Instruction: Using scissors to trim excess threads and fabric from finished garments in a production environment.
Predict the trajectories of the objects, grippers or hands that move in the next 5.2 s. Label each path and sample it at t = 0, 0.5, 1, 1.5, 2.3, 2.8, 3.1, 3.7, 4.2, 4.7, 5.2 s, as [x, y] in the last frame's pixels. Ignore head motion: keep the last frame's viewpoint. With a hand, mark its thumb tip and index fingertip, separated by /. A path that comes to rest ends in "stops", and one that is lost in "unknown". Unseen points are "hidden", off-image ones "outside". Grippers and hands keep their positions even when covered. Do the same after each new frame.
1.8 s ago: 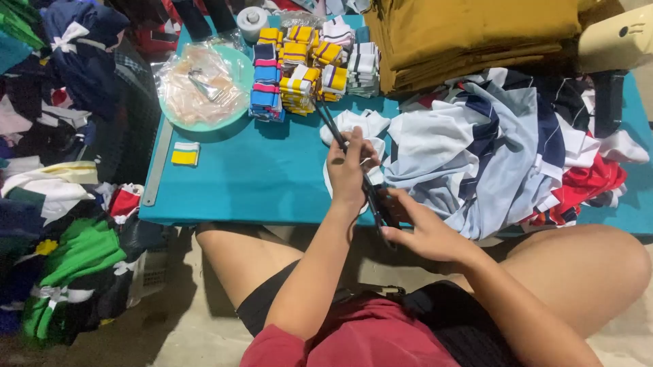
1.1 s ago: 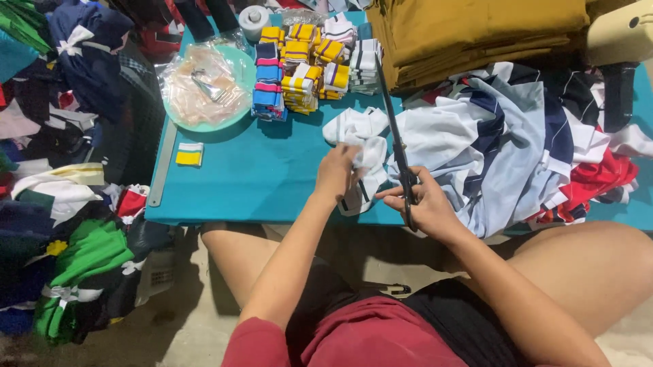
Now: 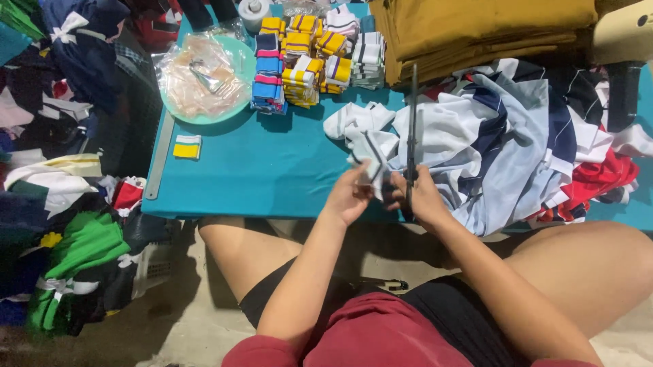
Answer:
large black scissors: [411, 151] [459, 114] [430, 150] [453, 110] [424, 200] [417, 213] [412, 224] [409, 226] stops
white fabric strip with dark stripes: [367, 151] [380, 154] [372, 142] [378, 148] [371, 130] stops
left hand: [370, 159]/[363, 170] [375, 168]/[370, 153] [380, 167]/[382, 145] [385, 175]/[388, 153] [379, 142]/[394, 128] [373, 134]/[385, 123] [376, 128]/[376, 106] [380, 135]/[381, 110] [380, 139]/[383, 115] [379, 144]/[384, 121] [369, 135]/[374, 122]
right hand: [390, 170]/[400, 171] [419, 154]/[449, 138] [410, 170]/[426, 162] [416, 153]/[444, 136] [428, 247]/[413, 210] [433, 256]/[414, 221] [432, 273]/[406, 238] [435, 277]/[403, 241] [432, 277]/[399, 242] [427, 273]/[398, 238] [424, 278]/[400, 243]

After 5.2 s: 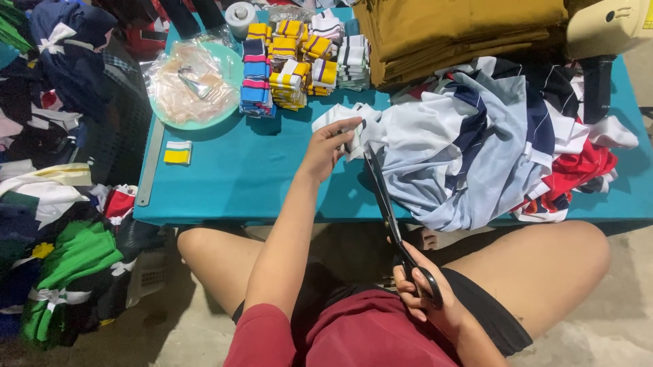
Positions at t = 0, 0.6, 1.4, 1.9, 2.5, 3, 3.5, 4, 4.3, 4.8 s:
left hand: [355, 133]/[360, 121] [366, 146]/[366, 119] [371, 162]/[373, 126] [369, 153]/[372, 127] [376, 169]/[373, 119] [369, 156]/[371, 125] [373, 163]/[371, 119] [375, 165]/[372, 118] [374, 162]/[372, 120] [377, 170]/[373, 120]
right hand: [411, 268]/[388, 237] [404, 263]/[383, 227] [386, 261]/[381, 226] [379, 262]/[379, 226] [386, 263]/[378, 225] [387, 263]/[376, 226] [387, 262]/[376, 225] [381, 260]/[376, 228] [375, 260]/[374, 229] [383, 261]/[376, 229]

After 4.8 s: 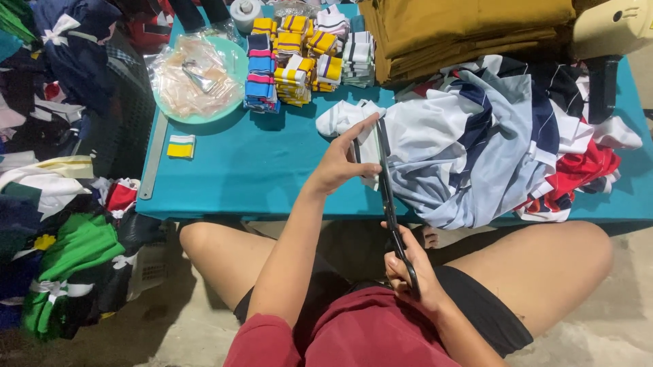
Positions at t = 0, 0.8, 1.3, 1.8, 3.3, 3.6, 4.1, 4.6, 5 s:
large black scissors: [390, 206] [389, 206] [390, 207] [387, 210] [438, 220] [448, 171] [416, 144] [451, 103] [433, 129]
white fabric strip with dark stripes: [364, 140] [364, 139] [364, 140] [359, 137] [352, 133] [358, 136] [367, 157] [382, 145] [382, 146]
left hand: [383, 167]/[380, 117] [379, 163]/[376, 116] [381, 166]/[377, 114] [374, 147]/[376, 117] [340, 140]/[345, 127] [359, 149]/[363, 129] [367, 183]/[376, 157] [368, 155]/[387, 129] [363, 138]/[355, 121]
right hand: [387, 258]/[380, 226] [391, 258]/[380, 225] [386, 257]/[381, 224] [381, 255]/[379, 224] [436, 270]/[452, 232] [422, 214]/[448, 181] [386, 183]/[407, 153] [411, 141]/[446, 108] [411, 167]/[434, 142]

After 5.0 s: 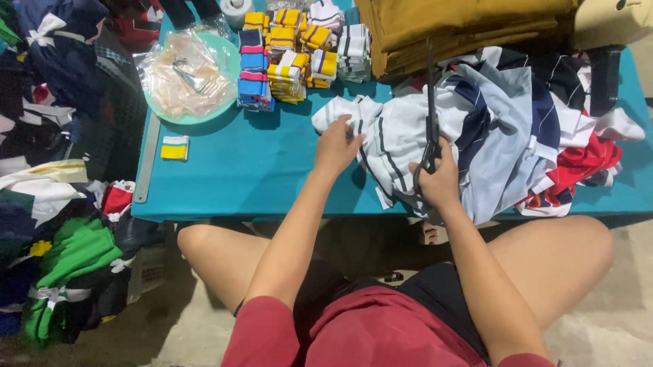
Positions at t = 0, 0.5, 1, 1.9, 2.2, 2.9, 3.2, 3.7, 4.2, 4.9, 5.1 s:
large black scissors: [432, 124] [435, 125] [425, 133] [450, 123] [449, 122] [441, 181] [407, 213] [401, 214] [398, 210] stops
white fabric strip with dark stripes: [380, 143] [380, 135] [377, 137] [376, 139] [374, 144] [371, 130] [363, 126] [363, 124] [365, 125] [374, 133] [377, 136]
left hand: [360, 135]/[352, 118] [380, 150]/[360, 160] [376, 159]/[370, 160] [374, 179]/[360, 156] [371, 183]/[386, 174] [367, 140]/[375, 124] [364, 139]/[378, 122] [375, 136]/[380, 111] [380, 144]/[380, 108] [389, 156]/[385, 111] [393, 159]/[386, 109]
right hand: [410, 164]/[433, 138] [408, 162]/[433, 136] [399, 170]/[423, 142] [419, 166]/[447, 140] [413, 163]/[447, 137] [430, 222]/[441, 186] [412, 267]/[404, 226] [410, 270]/[395, 234] [411, 262]/[394, 229] [404, 262]/[392, 225] [403, 261]/[394, 221]

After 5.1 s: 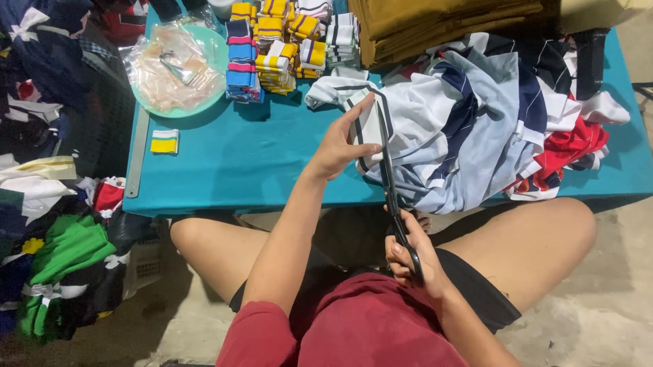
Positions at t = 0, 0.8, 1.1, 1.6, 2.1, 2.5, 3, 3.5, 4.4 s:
white fabric strip with dark stripes: [365, 122] [363, 125] [361, 125] [360, 125] [360, 126] [354, 121] [355, 129] stops
left hand: [381, 145]/[373, 96] [383, 154]/[373, 99] [374, 137]/[373, 99] [379, 152]/[366, 96] [376, 155]/[366, 101] [362, 133]/[361, 102] [374, 157]/[359, 98] [373, 155]/[362, 101] [374, 163]/[358, 100]
right hand: [392, 245]/[383, 207] [383, 242]/[382, 209] [378, 243]/[379, 212] [378, 243]/[379, 212] [376, 242]/[377, 214] stops

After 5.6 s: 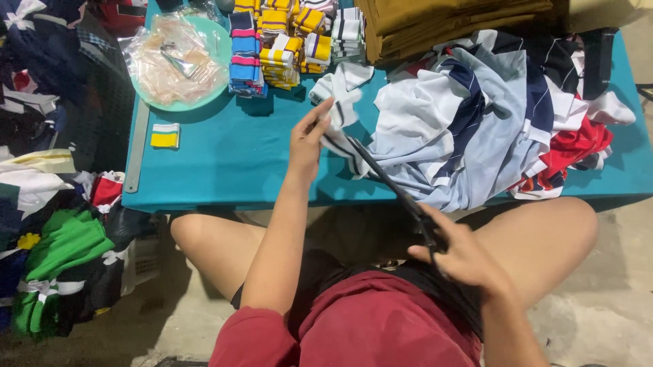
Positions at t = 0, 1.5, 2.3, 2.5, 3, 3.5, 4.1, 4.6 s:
large black scissors: [408, 202] [421, 123] stops
white fabric strip with dark stripes: [342, 120] [341, 133] [334, 135] stops
left hand: [329, 116]/[331, 98] [333, 151]/[332, 132] [398, 186]/[401, 188] [397, 201]/[396, 195] [370, 179]/[369, 184] [400, 231]/[409, 173] [385, 230]/[395, 184] [397, 252]/[395, 217]
right hand: [413, 252]/[416, 205] [416, 208]/[397, 196] [350, 226]/[357, 218] [366, 242]/[373, 232] [380, 175]/[379, 157] [351, 207]/[355, 168] [369, 189]/[412, 152] [388, 180]/[375, 181]

